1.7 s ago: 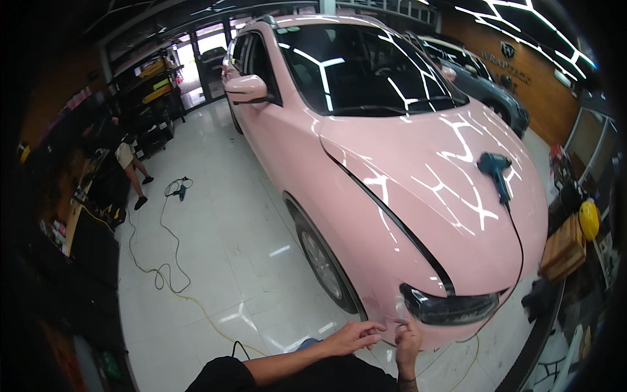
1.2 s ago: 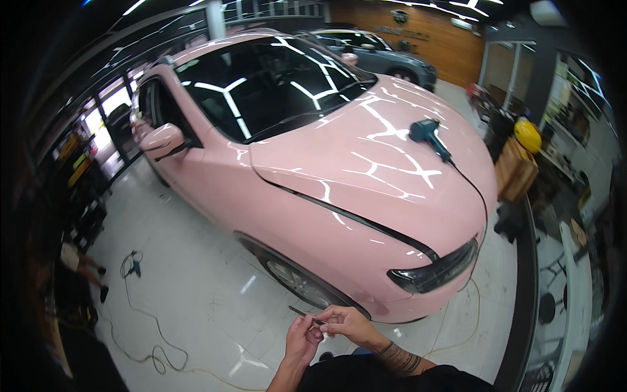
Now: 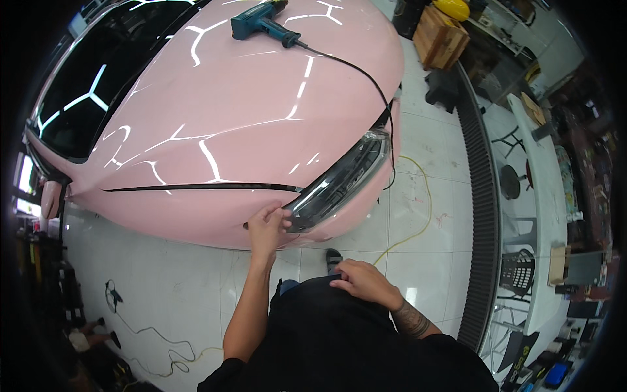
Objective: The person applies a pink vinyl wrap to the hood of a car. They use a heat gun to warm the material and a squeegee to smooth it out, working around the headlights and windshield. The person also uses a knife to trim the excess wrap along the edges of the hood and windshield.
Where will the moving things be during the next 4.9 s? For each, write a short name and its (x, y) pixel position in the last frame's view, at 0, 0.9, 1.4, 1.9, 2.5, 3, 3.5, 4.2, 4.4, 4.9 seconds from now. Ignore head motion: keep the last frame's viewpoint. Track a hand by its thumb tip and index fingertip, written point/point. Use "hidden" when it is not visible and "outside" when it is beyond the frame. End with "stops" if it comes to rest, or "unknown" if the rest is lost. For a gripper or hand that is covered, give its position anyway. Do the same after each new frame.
left hand: (280, 209)/(282, 205) (298, 196)/(296, 195) (300, 191)/(298, 194) (304, 186)/(303, 189) (304, 190)/(302, 191) (302, 190)/(301, 194) (268, 218)/(266, 221) (252, 239)/(254, 236) (241, 233)/(244, 228) (255, 143)/(252, 107)
right hand: (333, 286)/(338, 275) (375, 250)/(381, 242) (373, 251)/(379, 243) (287, 39)/(295, 32) (283, 47)/(289, 35) (332, 68)/(335, 54) (296, 197)/(294, 207) (311, 184)/(309, 186) (312, 184)/(309, 186) (307, 189)/(304, 190)

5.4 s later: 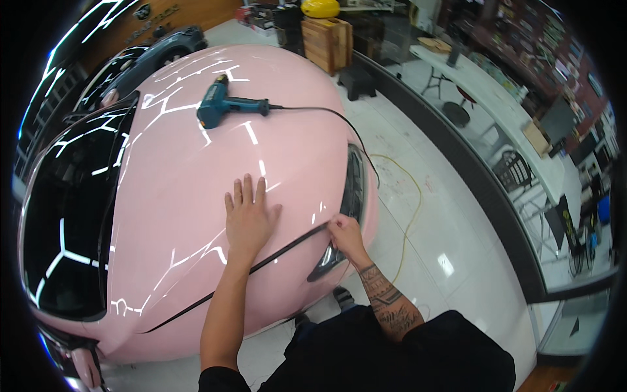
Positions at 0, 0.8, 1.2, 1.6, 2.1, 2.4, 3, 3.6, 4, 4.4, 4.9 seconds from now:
long pink vinyl strip: hidden (288, 253) (257, 294) (233, 333) (204, 333) (182, 360) (169, 348) (150, 364) (148, 348) (158, 355) (150, 330)
left hand: (277, 207)/(259, 180) (289, 268)/(281, 265) (236, 335)/(233, 337) (223, 388)/(223, 388) (163, 360)/(166, 356) (184, 321)/(184, 311) (156, 381)/(158, 380) outside (121, 336)/(112, 328) (124, 321)/(120, 314) (105, 313)/(106, 314)
right hand: (330, 226)/(330, 232) (265, 319)/(267, 321) (280, 303)/(282, 304) (236, 272)/(242, 279) (196, 357)/(202, 357) outside (204, 348)/(212, 350) (139, 339)/(145, 343) (114, 337)/(120, 337) (105, 340)/(111, 340) (112, 296)/(114, 293)

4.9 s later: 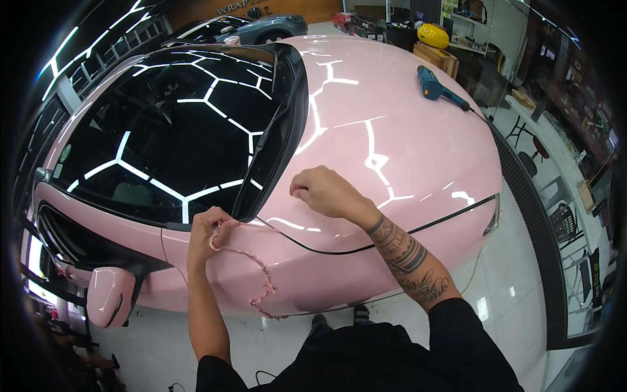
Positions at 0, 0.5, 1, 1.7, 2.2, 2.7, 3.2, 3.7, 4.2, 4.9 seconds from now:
long pink vinyl strip: (265, 272) (252, 254) (259, 217) (242, 248) (335, 306) (368, 324) hidden hidden hidden hidden
short pink vinyl strip: hidden hidden hidden hidden hidden (280, 171) (279, 143) (287, 105) (294, 95) (269, 79)
left hand: (235, 222)/(232, 225) (202, 200)/(202, 208) (241, 199)/(244, 199) (262, 209)/(262, 208) (263, 200)/(263, 201) (271, 153)/(267, 152) (250, 125)/(243, 120) (265, 96)/(265, 111) (309, 102)/(313, 113) (248, 69)/(250, 73)
right hand: (296, 193)/(295, 193) (257, 210)/(261, 208) (222, 122)/(227, 127) (442, 215)/(442, 213) (468, 300)/(467, 300) (509, 336)/(509, 333) (302, 146)/(307, 137) (293, 112)/(299, 114) (272, 69)/(270, 73) (320, 102)/(313, 102)

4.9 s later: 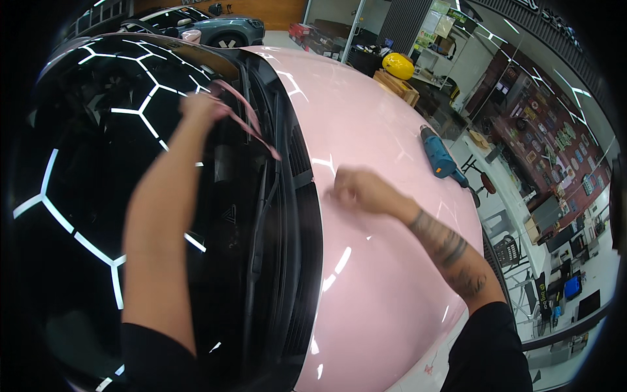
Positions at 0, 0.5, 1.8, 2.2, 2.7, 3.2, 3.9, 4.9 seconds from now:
slim utility knife: hidden hidden hidden hidden (566, 340) (512, 289) (520, 211) (456, 116)
short pink vinyl strip: (245, 116) (108, 98) (255, 227) (237, 209) outside hidden hidden hidden
left hand: (217, 93)/(217, 100) (76, 103)/(80, 104) (246, 214)/(262, 202) (243, 214)/(241, 219) outside (508, 309)/(505, 304) (522, 215)/(520, 218) (459, 119)/(458, 122)
right hand: (342, 196)/(330, 191) (349, 224)/(333, 219) unknown

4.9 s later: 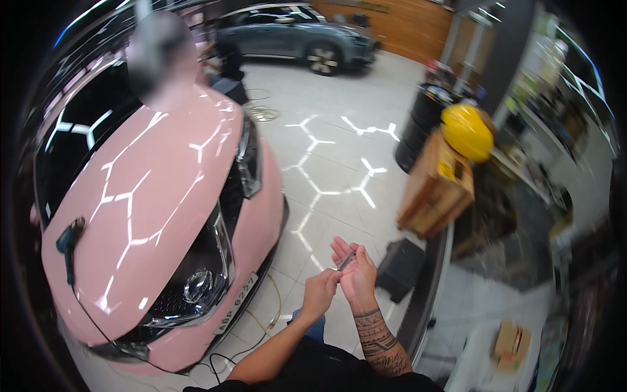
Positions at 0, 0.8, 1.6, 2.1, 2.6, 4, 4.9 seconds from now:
slim utility knife: (346, 262) (319, 99) (204, 76) (158, 92) (74, 157) (76, 165) (78, 160)
left hand: (339, 273)/(339, 280) (313, 101)/(315, 107) (202, 73)/(201, 75) (166, 88)/(160, 95) (179, 94)/(177, 98) unknown
right hand: (363, 244)/(351, 244) (347, 96)/(346, 98) (213, 70)/(210, 74) (157, 92)/(157, 96) (79, 155)/(79, 160) stops

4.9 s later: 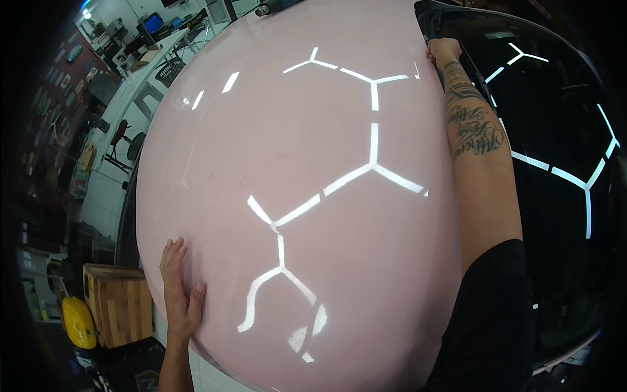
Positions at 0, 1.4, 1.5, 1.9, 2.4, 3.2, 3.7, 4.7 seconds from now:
slim utility knife: (427, 42) (433, 63) (430, 67) (435, 93) (443, 134) (458, 243) (470, 264) (456, 253)
left hand: (203, 283)/(183, 246) (195, 285)/(178, 247) (194, 285)/(177, 249) (192, 284)/(175, 252) (193, 280)/(175, 252) (196, 272)/(180, 247) stops
right hand: (431, 43)/(429, 47) (436, 68)/(436, 74) (436, 73)/(437, 79) (441, 100)/(442, 106) (450, 141)/(451, 150) (463, 258)/(463, 266) (468, 279)/(467, 285) (459, 268)/(458, 279)

